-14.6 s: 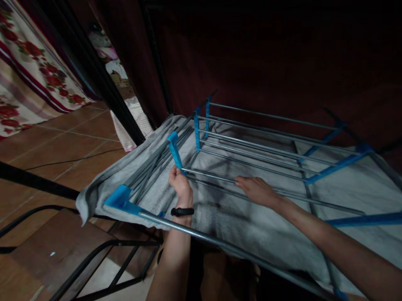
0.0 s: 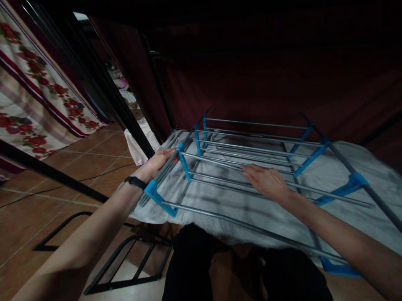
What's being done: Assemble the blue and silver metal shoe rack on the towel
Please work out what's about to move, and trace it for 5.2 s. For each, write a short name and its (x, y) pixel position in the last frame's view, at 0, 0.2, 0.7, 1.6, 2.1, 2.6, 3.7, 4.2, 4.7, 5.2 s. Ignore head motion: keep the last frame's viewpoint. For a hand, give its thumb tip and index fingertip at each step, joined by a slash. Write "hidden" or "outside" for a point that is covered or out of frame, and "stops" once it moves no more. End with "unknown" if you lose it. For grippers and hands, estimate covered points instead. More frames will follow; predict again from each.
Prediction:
blue and silver shoe rack frame: (250, 171) (250, 171) (248, 173) (248, 174) (237, 166) stops
silver metal rod: (259, 174) (259, 174) (257, 168) (258, 166) (245, 163) (251, 163) (241, 162) stops
right hand: (246, 174)/(241, 168) (246, 174)/(241, 168) (244, 170)/(239, 167) (242, 168)/(239, 172) (241, 164)/(244, 170) (236, 166)/(239, 167) (343, 167)/(343, 182) (349, 170)/(338, 180) stops

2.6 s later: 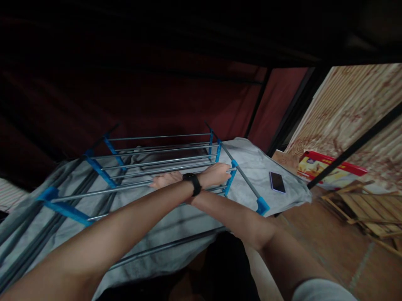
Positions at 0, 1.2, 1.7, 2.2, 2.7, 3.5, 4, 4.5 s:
right hand: (149, 190)/(157, 188) (228, 160)/(232, 170) (231, 161)/(230, 169) stops

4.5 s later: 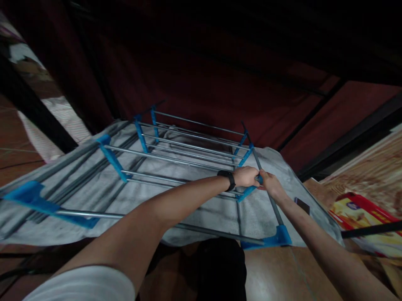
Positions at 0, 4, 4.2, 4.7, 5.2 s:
blue and silver shoe rack frame: (185, 169) (184, 168) (184, 168) (184, 168) (176, 168)
silver metal rod: hidden (158, 213) (165, 198) (191, 187) (185, 182)
left hand: (260, 185)/(255, 182) (71, 243)/(59, 241) (103, 215)/(110, 201) outside (107, 167)/(115, 160)
right hand: (259, 170)/(254, 176) (144, 220)/(142, 211) (156, 203)/(154, 200) (179, 186)/(178, 183) (163, 177)/(164, 177)

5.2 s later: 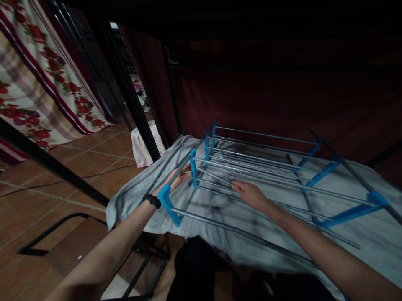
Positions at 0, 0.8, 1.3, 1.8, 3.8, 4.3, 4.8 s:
silver metal rod: (254, 195) (255, 192) (258, 195) (259, 193) (283, 202) (264, 191) (261, 190)
left hand: (193, 174)/(194, 168) (197, 172)/(198, 170) (197, 172)/(198, 171) (196, 173)/(194, 177) unknown
right hand: (233, 187)/(230, 186) (231, 186)/(228, 185) (231, 188)/(228, 182) (231, 185)/(228, 183) (263, 209)/(254, 202) outside (351, 216)/(342, 207)

